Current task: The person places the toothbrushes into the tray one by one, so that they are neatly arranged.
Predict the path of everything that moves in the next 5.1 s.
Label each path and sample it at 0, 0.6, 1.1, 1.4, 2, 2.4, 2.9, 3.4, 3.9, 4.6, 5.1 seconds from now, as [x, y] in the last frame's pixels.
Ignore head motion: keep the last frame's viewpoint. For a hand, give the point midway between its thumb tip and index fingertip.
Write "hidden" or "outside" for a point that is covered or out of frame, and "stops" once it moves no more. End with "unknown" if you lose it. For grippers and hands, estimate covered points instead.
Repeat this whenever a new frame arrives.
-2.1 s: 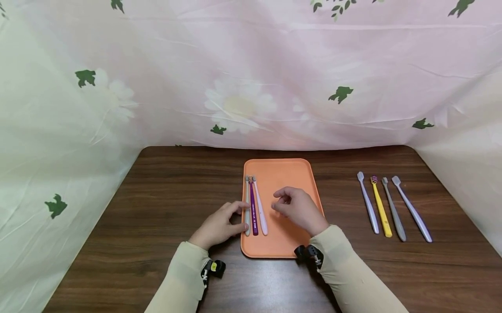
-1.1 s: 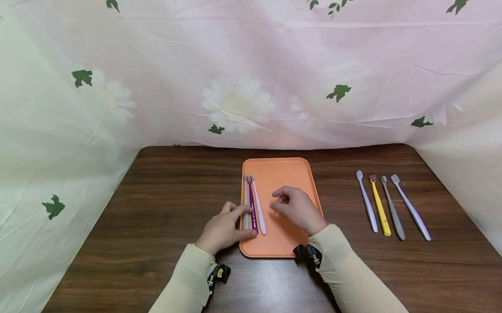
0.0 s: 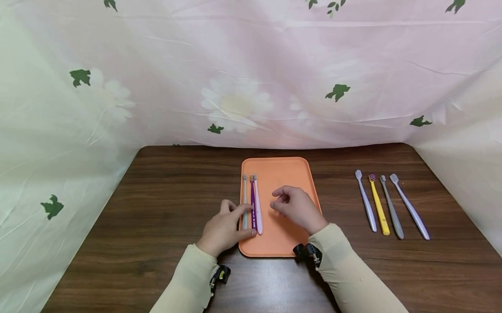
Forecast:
left hand: [259, 221] [267, 226] [268, 228] [269, 229] [270, 220] [249, 207] stops
right hand: [276, 202] [276, 201] [276, 201] [276, 201] [278, 200] [280, 200] [283, 201] [287, 202] [291, 203] [300, 202] [306, 200]

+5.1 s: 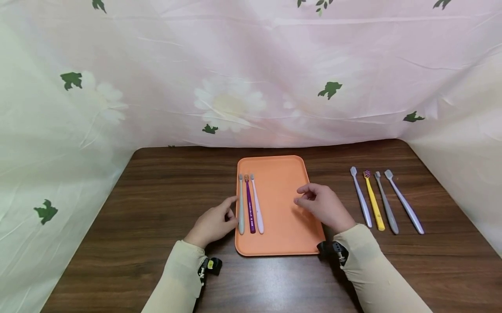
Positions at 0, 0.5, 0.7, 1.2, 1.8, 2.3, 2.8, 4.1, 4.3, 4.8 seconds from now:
right hand: [301, 198] [311, 193] [318, 190] [324, 188] [327, 186] [328, 185] [328, 186] [335, 184] [337, 184] [339, 183]

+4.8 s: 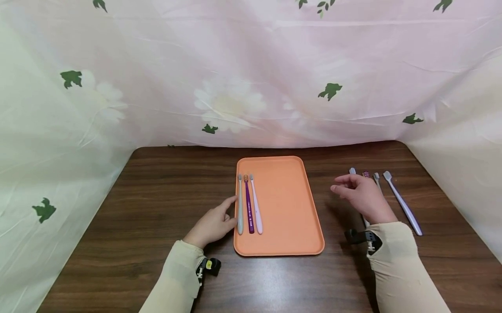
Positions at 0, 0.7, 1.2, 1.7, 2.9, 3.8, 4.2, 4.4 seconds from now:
lavender toothbrush: [353, 172] [353, 172] [353, 172] [353, 172] [353, 172] [359, 199] [354, 199] [352, 199]
right hand: [338, 184] [341, 184] [345, 184] [348, 185] [358, 186] [361, 189] [360, 192] [358, 193]

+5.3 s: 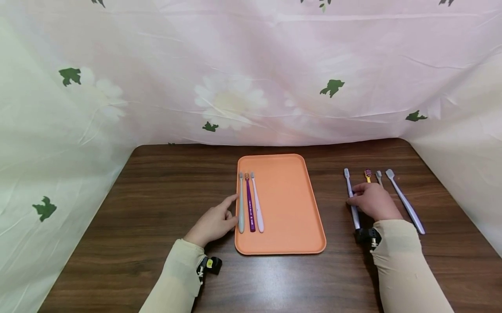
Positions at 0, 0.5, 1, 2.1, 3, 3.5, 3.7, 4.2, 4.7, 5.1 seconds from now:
lavender toothbrush: [352, 200] [348, 199] [346, 198] [338, 199] [331, 200] [326, 200] [324, 200] [321, 200] [316, 201] [313, 202]
right hand: [356, 198] [352, 196] [349, 196] [341, 196] [334, 197] [329, 197] [327, 197] [323, 196] [319, 197] [314, 197]

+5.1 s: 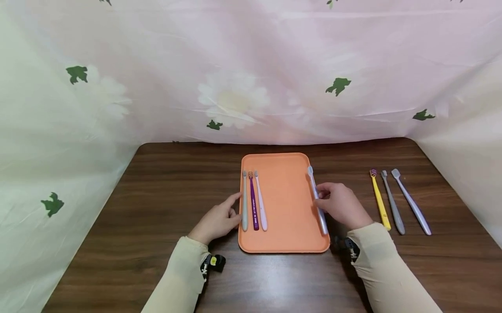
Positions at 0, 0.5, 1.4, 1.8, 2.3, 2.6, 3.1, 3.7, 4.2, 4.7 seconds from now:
lavender toothbrush: [317, 201] [310, 202] [300, 199] [296, 199] [289, 201] [288, 200] [282, 199] [276, 200] stops
right hand: [318, 197] [312, 198] [303, 195] [298, 194] [291, 196] [290, 194] [284, 194] [278, 195] [275, 195] [274, 195]

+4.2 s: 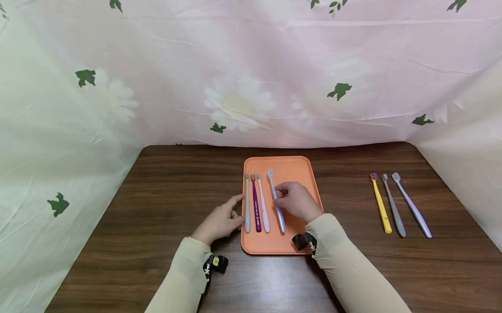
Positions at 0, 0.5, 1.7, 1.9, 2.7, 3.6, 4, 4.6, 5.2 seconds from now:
right hand: [278, 197] [276, 197] [273, 200] [273, 200] [275, 201] [283, 202] [286, 202] [290, 202] [294, 203]

